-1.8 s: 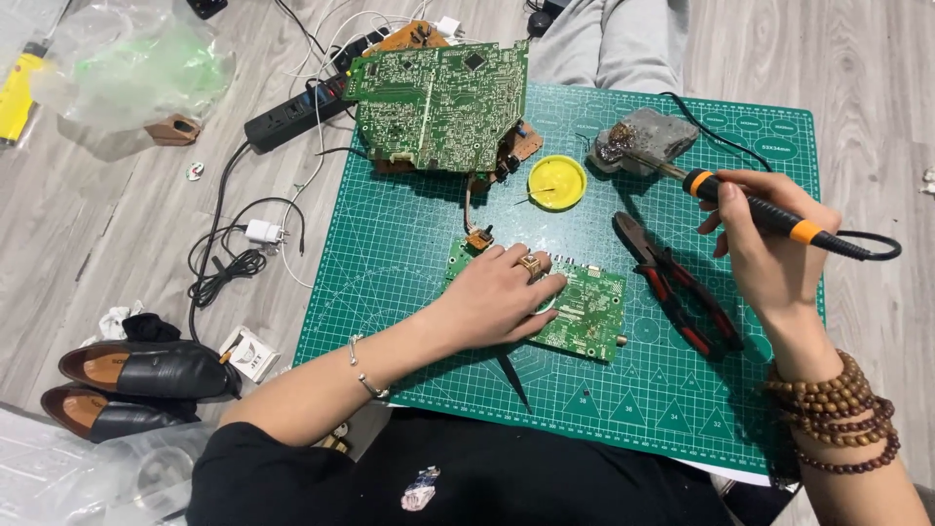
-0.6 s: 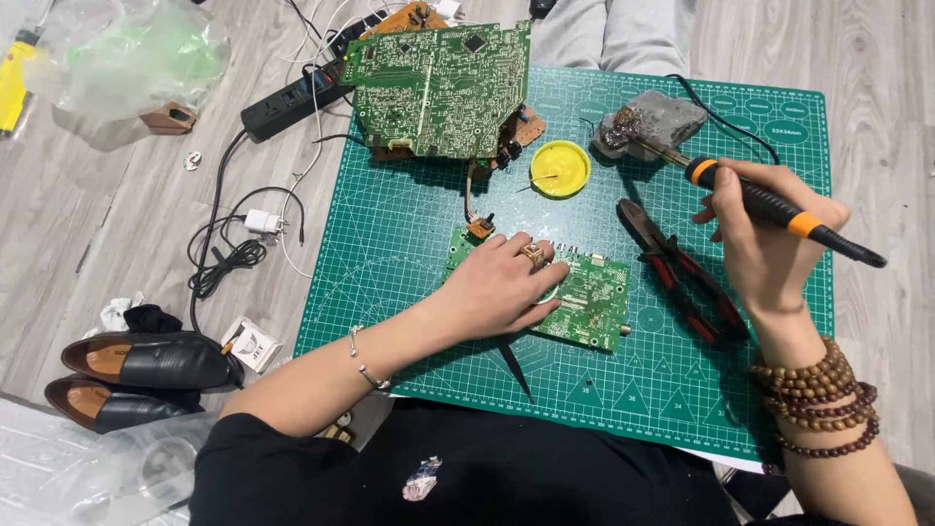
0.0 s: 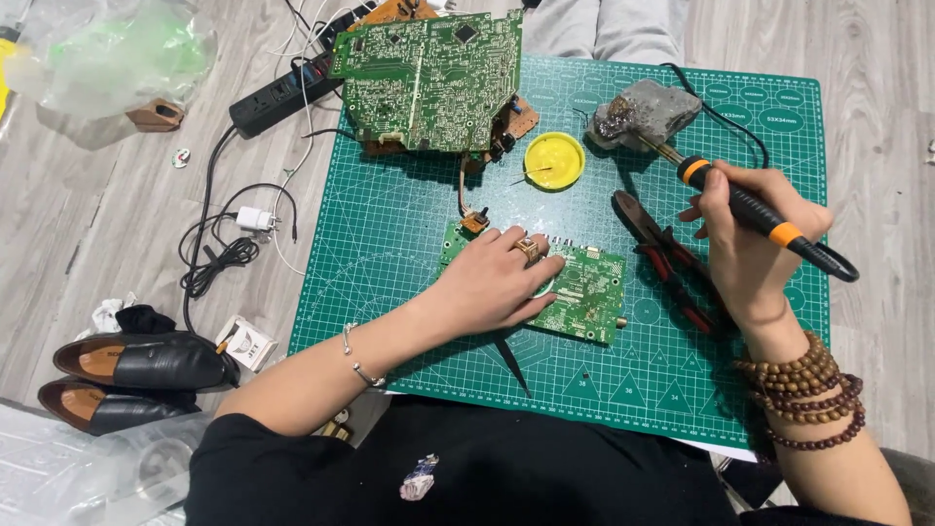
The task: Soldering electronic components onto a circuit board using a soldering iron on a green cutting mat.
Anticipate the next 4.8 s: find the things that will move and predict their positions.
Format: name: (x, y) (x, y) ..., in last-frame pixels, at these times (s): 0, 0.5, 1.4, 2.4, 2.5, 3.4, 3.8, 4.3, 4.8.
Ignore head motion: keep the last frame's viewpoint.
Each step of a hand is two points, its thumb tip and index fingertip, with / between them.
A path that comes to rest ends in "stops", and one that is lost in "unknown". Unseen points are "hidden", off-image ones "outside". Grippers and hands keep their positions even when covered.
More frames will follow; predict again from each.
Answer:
black and orange soldering iron: (729, 194) (730, 188) (722, 194) (755, 164) (756, 165) (732, 199) (716, 207) stops
right hand: (707, 175)/(711, 172) (705, 170)/(710, 164) (700, 174)/(707, 166) (728, 155)/(735, 138) (728, 160)/(740, 147) (714, 181)/(714, 169) (695, 191)/(700, 171) (691, 189)/(701, 175) (688, 186)/(699, 172)

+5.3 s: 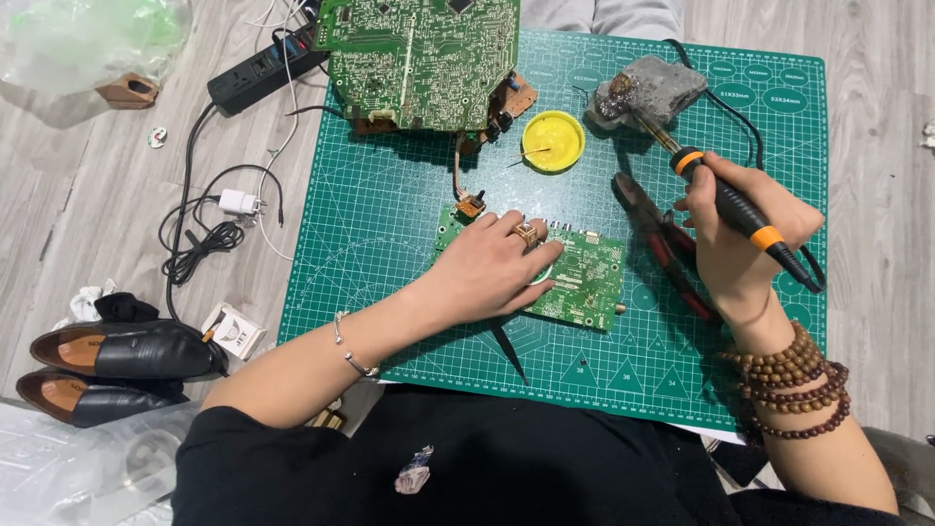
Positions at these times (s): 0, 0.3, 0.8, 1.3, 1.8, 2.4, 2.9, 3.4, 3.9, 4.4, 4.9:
black and orange soldering iron: (717, 193) (724, 184) (695, 201) (664, 209) (659, 214) (661, 212) (659, 213) (696, 201) (783, 172) (727, 191) (708, 203)
right hand: (697, 173)/(707, 160) (701, 170)/(716, 147) (669, 203)/(673, 173) (649, 225)/(636, 203) (647, 234)/(630, 228) (648, 231)/(627, 219) (648, 226)/(627, 215) (675, 209)/(676, 177) (808, 155)/(780, 144) (708, 184)/(714, 155) (687, 192)/(702, 175)

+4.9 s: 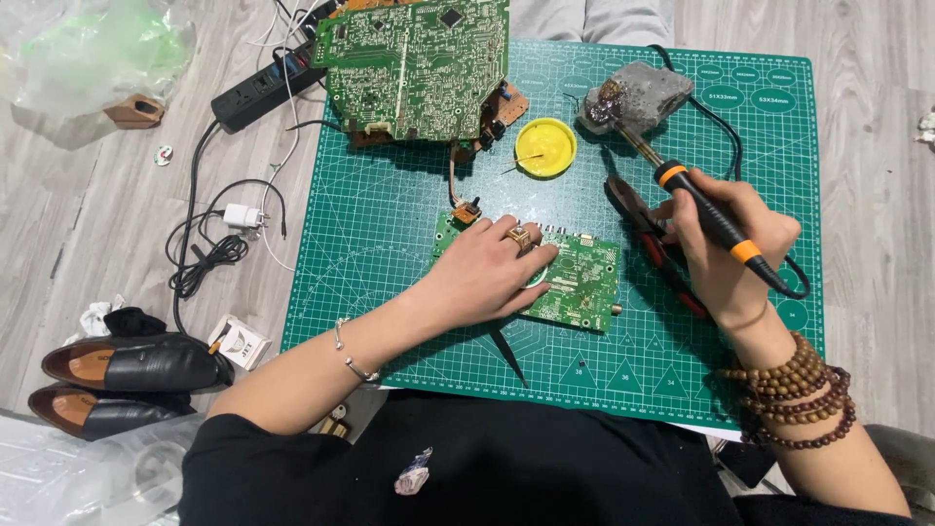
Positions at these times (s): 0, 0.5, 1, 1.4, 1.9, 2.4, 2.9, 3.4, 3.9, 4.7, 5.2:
black and orange soldering iron: (698, 203) (807, 164) (817, 161) (808, 157) (811, 155) (831, 154) (815, 154) stops
right hand: (677, 193)/(691, 176) (829, 148)/(798, 146) (838, 147)/(813, 147) (838, 139)/(808, 134) (828, 141)/(811, 129) (860, 138)/(841, 141) (833, 140)/(821, 119) (852, 125)/(808, 128) (826, 141)/(808, 135) (823, 152)/(818, 136) (819, 150)/(813, 131)

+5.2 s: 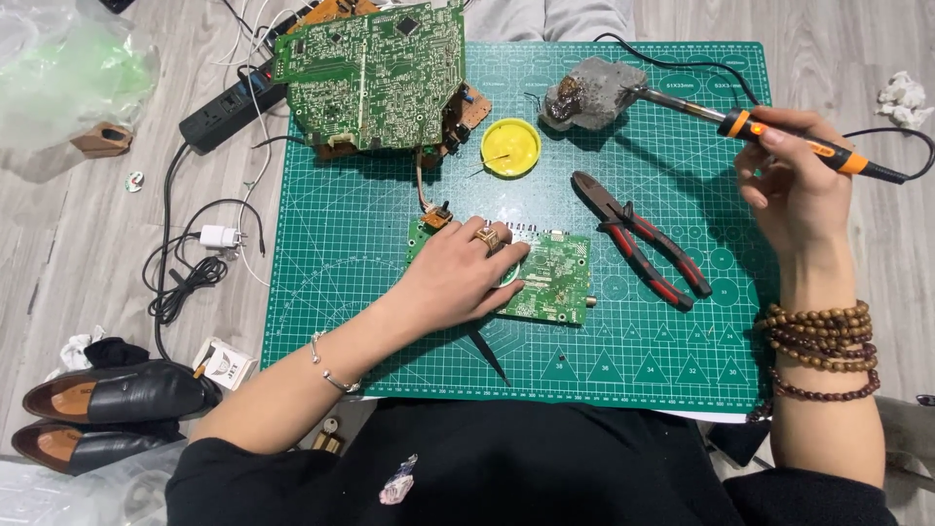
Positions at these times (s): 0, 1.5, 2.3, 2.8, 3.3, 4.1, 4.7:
black and orange soldering iron: (768, 136) (772, 138) (783, 133) (786, 129) (781, 127) (783, 130) (784, 134)
right hand: (772, 132)/(765, 115) (768, 133)/(760, 116) (791, 120)/(782, 112) (792, 114)/(785, 116) (780, 121)/(782, 109) (780, 132)/(786, 110) (780, 135)/(780, 114)

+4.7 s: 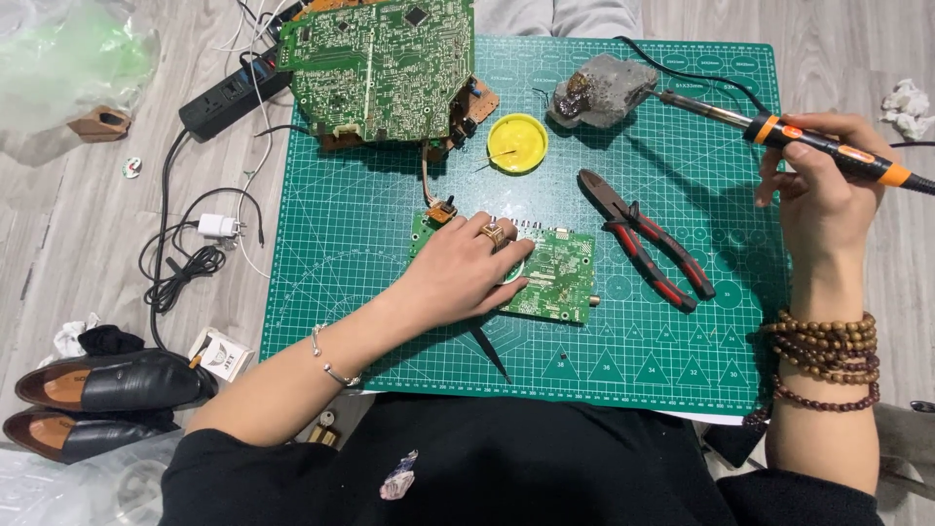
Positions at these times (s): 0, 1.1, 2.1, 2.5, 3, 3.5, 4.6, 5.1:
right hand: (793, 142)/(795, 121) (824, 115)/(807, 115) (821, 116)/(801, 101) (811, 118)/(803, 114) (814, 121)/(809, 117) (824, 118)/(800, 106) (816, 137)/(807, 107) (803, 142)/(796, 113)

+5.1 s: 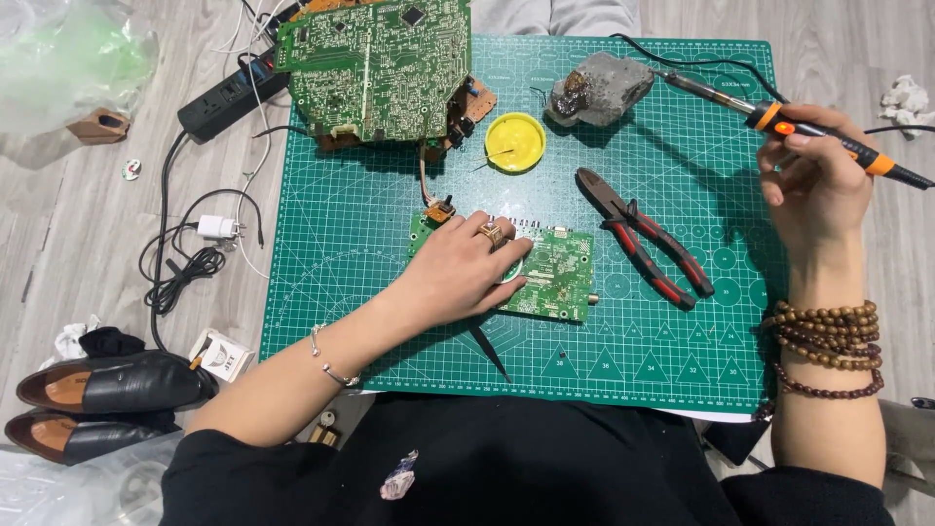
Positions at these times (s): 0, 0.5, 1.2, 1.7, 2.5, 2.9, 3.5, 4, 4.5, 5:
right hand: (801, 137)/(793, 108) (812, 143)/(810, 113) (817, 116)/(799, 95) (839, 113)/(815, 98) (834, 110)/(811, 93) (818, 115)/(796, 112) (807, 111)/(779, 107) (800, 114)/(778, 107) (803, 113)/(786, 118) (805, 112)/(786, 120)

